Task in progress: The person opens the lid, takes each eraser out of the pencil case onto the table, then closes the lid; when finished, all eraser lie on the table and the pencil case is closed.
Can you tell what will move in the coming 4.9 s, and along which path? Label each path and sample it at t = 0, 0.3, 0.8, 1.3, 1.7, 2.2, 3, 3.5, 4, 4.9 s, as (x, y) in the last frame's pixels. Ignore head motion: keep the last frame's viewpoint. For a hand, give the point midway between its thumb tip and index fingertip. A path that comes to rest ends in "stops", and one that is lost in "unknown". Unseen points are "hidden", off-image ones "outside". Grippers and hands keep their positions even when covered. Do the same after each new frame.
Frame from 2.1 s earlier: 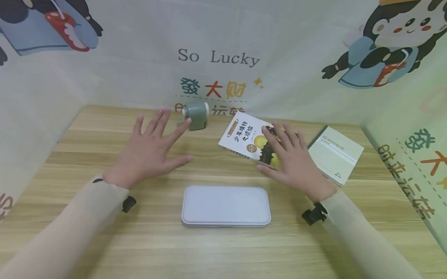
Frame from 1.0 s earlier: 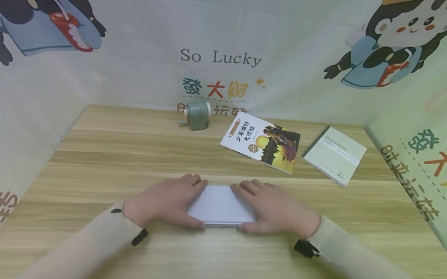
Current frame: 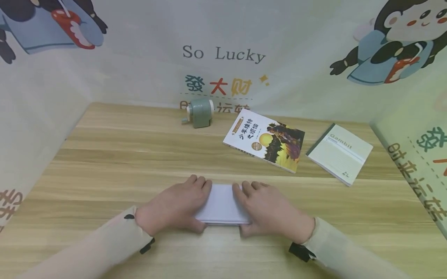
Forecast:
pale lavender pencil case: (222, 204) (223, 205) (223, 205) (223, 205) (223, 204) (223, 205) (223, 204) (226, 204) (228, 203) (230, 199)
left hand: (202, 200) (202, 200) (203, 200) (202, 200) (202, 200) (202, 201) (204, 199) (201, 196) (197, 200) (192, 191)
right hand: (231, 200) (232, 201) (232, 200) (231, 200) (231, 199) (231, 200) (231, 199) (238, 197) (246, 194) (257, 176)

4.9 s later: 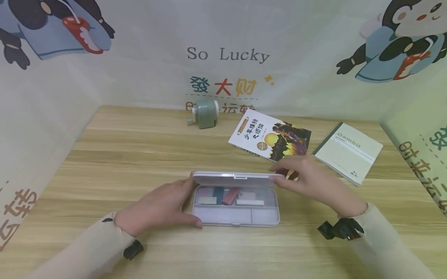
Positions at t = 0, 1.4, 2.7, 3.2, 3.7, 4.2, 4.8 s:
right hand: (262, 175) (264, 155) (266, 157) (247, 188) (241, 202) stops

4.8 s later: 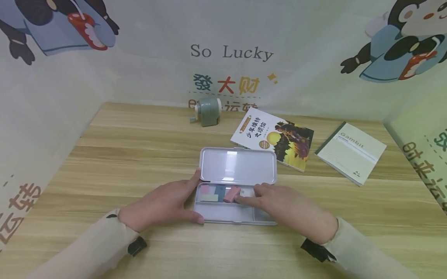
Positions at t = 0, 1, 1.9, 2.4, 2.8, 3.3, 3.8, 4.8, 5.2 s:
long white eraser: hidden (260, 190) (297, 185) stops
right hand: (245, 200) (253, 186) (288, 182) (288, 183) (287, 185) (287, 184) (288, 182) (236, 194) (228, 195)

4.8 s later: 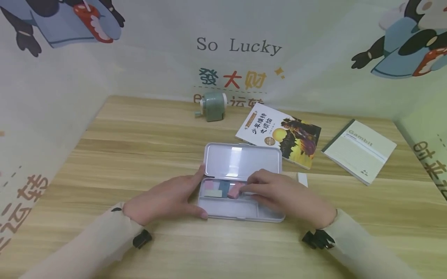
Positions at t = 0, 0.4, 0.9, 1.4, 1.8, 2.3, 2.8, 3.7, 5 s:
coral pink eraser: (235, 190) (234, 192) (233, 193) (235, 191) (236, 189) (238, 187) (259, 185) (321, 187) (328, 188)
right hand: (240, 191) (232, 191) (229, 190) (230, 188) (233, 186) (234, 185) (253, 182) (311, 185) (319, 187)

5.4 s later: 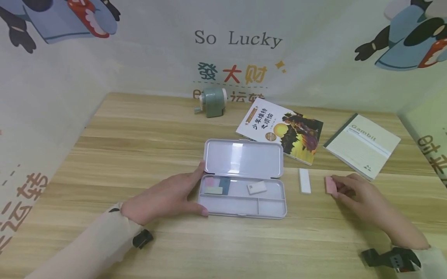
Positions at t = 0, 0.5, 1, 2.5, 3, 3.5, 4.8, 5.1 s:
short white eraser: (257, 188) (257, 188) (257, 188) (253, 191) (251, 192) (253, 189) (300, 176) (317, 177)
right hand: (321, 184) (321, 179) (279, 181) (248, 187) (252, 191) (256, 188) (290, 173) (306, 176)

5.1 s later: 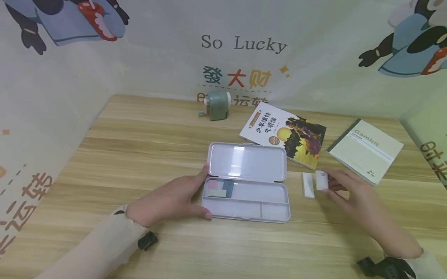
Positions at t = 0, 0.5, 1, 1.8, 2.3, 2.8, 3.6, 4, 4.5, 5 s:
short white eraser: (321, 181) (360, 193) (365, 198) stops
right hand: (310, 180) (348, 192) (352, 195) (350, 195) (350, 195) (351, 195) (292, 174) (247, 182) (214, 187) (209, 190)

